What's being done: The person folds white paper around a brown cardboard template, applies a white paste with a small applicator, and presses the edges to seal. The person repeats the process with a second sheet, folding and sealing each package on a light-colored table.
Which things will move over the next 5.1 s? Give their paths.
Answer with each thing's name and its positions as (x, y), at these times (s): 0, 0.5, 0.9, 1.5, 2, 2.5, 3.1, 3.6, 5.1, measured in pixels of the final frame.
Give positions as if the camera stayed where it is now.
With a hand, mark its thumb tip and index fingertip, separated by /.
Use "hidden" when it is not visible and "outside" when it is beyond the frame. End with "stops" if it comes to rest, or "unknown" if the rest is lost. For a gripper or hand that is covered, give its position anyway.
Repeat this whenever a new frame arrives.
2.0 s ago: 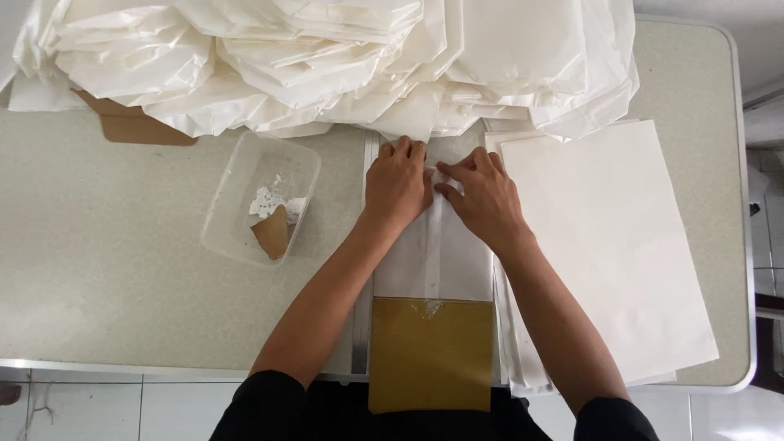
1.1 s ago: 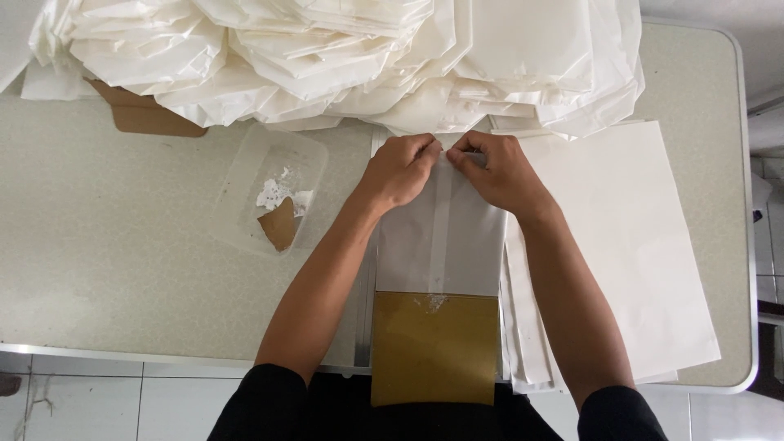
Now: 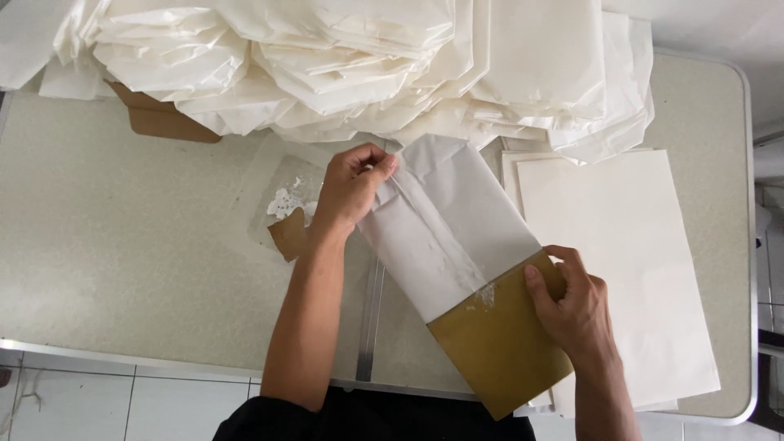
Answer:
brown cardboard folding template: (488, 298) (487, 280) (487, 282) (486, 283) (493, 214) (519, 220) (518, 220) (510, 213) (522, 219)
folded white paper bag: (441, 227) (438, 222) (436, 232) (435, 233) (403, 199) (435, 204) (432, 203) (430, 203) (439, 204)
left hand: (393, 160)/(395, 168) (376, 172)/(373, 191) (379, 185)/(379, 199) (376, 186)/(378, 198) (327, 181)/(328, 201) (361, 186)/(359, 201) (355, 189)/(358, 202) (359, 191)/(365, 204) (364, 193)/(374, 213)
right hand: (533, 269)/(545, 251) (565, 265)/(563, 279) (547, 257)/(556, 282) (547, 258)/(559, 283) (646, 342)/(606, 260) (559, 261)/(555, 256) (544, 258)/(564, 260) (514, 248)/(534, 244) (526, 262)/(564, 266)

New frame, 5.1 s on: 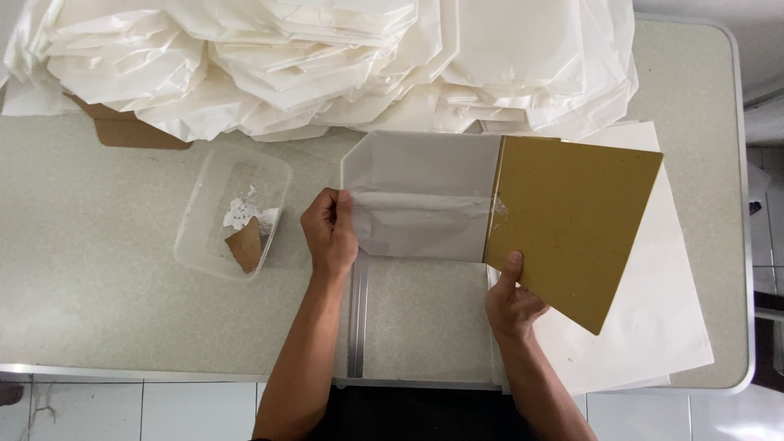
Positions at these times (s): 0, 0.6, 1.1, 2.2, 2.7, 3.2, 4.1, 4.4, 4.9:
brown cardboard folding template: (506, 208) (586, 230) (528, 253) (424, 196) (424, 196) (424, 196) (424, 196) (399, 263) (422, 244)
folded white paper bag: (420, 198) (402, 207) (392, 227) (433, 286) (425, 278) (447, 154) outside stops
left hand: (343, 193)/(354, 212) (319, 186)/(319, 185) (262, 183)/(272, 208) (428, 224)/(398, 242) (413, 213)/(400, 232) (370, 175)/(375, 209) (345, 172)/(349, 165) (388, 210)/(349, 174) (455, 189)/(439, 151)
right hand: (514, 252)/(553, 254) (641, 282)/(671, 294) (584, 236)/(596, 235) (463, 218)/(454, 229) (463, 221)/(451, 226) (564, 184)/(560, 203) (439, 163)/(458, 144) (443, 175)/(450, 147) (560, 234)/(569, 211)

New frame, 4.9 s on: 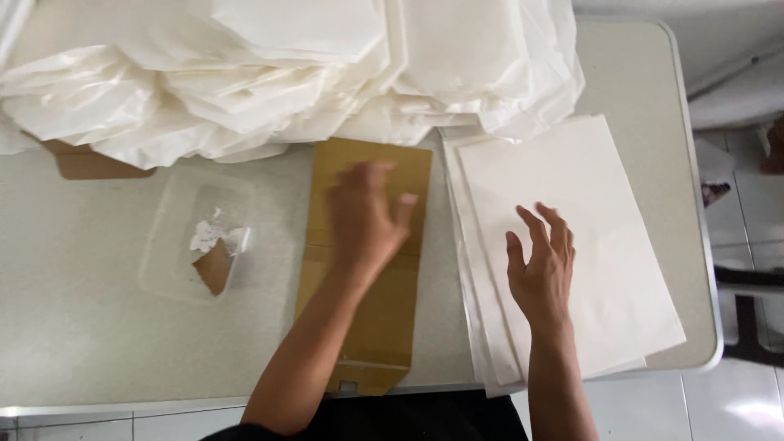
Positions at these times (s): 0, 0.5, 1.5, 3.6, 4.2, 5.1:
brown cardboard folding template: (371, 272) (371, 272) (371, 272) (555, 127) (401, 199) (401, 209)
white paper sheet: (570, 245) (565, 239) (431, 283) (397, 269) (403, 333) (402, 342)
left hand: (408, 201)/(389, 167) (491, 207)/(488, 167) (336, 306)/(329, 293) (368, 268)/(357, 230) (333, 262)/(336, 230) (337, 245)/(333, 215)
right hand: (511, 235)/(517, 213) (508, 244)/(553, 209) (453, 225)/(476, 187) (762, 119)/(741, 71) (490, 115)/(504, 96) (465, 120)/(464, 98)

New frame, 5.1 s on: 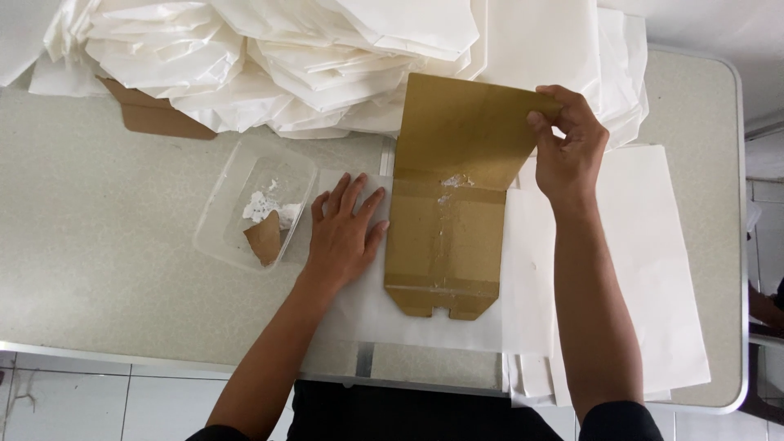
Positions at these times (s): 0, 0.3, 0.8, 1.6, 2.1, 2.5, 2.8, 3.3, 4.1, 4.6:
small brown cardboard paste applicator: (263, 238) (263, 238) (263, 238) (249, 201) (250, 197) (278, 197) stops
left hand: (383, 221)/(382, 193) (385, 223)/(380, 192) (387, 219)/(377, 188) (394, 226)/(384, 205) (390, 227)/(383, 200) (402, 235)/(389, 193) (398, 228)/(399, 192) (399, 172)/(390, 158) (399, 165)/(398, 157) (399, 164)/(400, 157)
right hand: (537, 116)/(542, 94) (523, 119)/(547, 77) (483, 141)/(490, 138) (249, 200)/(250, 191) (252, 204)/(249, 196) (411, 211)/(409, 218) (520, 213)/(556, 191) (528, 220)/(542, 199) (541, 211)/(550, 208) (541, 212)/(550, 209)

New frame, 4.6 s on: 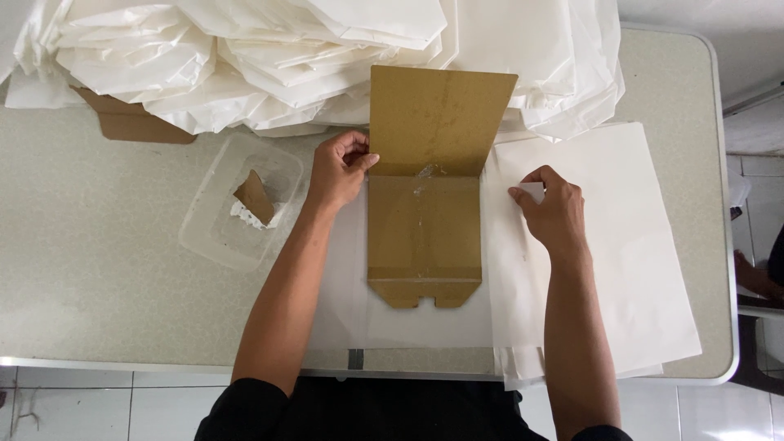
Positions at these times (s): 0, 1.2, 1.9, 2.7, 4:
brown cardboard folding template: (426, 186) (424, 172) (422, 173) stops
white paper sheet: (423, 321) (446, 275) (429, 273) (429, 270) (423, 270)
right hand: (518, 196)/(527, 192) (456, 218)/(451, 192) (429, 232)/(422, 214) (429, 225)/(418, 208) (425, 222)/(413, 209)

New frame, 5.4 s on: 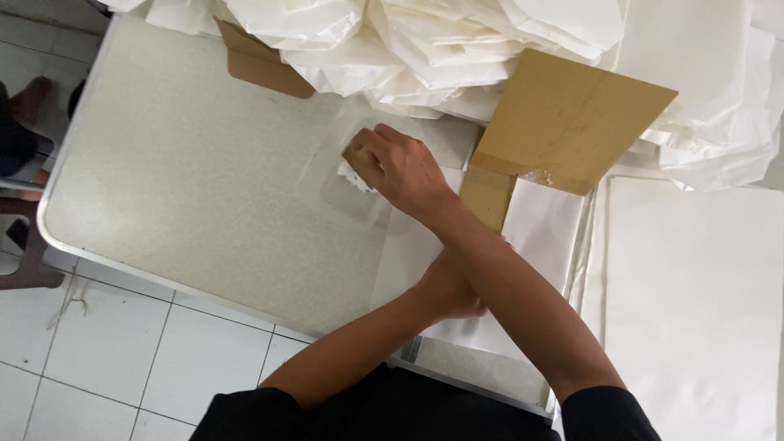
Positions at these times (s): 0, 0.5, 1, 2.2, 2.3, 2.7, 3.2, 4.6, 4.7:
small brown cardboard paste applicator: (356, 162) (345, 175) (488, 168) (517, 192) (516, 194) (520, 194) (516, 209) (522, 197) (521, 203)
left hand: (491, 280)/(490, 280) (485, 281)/(485, 277) (504, 284)/(508, 270) (507, 286)/(515, 267) (507, 286)/(514, 267) (511, 285)/(516, 267) (508, 287)/(514, 268) (511, 276)/(494, 275) (511, 278)/(494, 278)
right hand: (371, 154)/(357, 147) (369, 164)/(377, 174) (499, 184)/(512, 172) (525, 195)/(519, 203) (526, 197)/(518, 204) (531, 200)/(519, 205) (529, 208)/(516, 219) (544, 197)/(526, 204) (536, 203)/(518, 212)

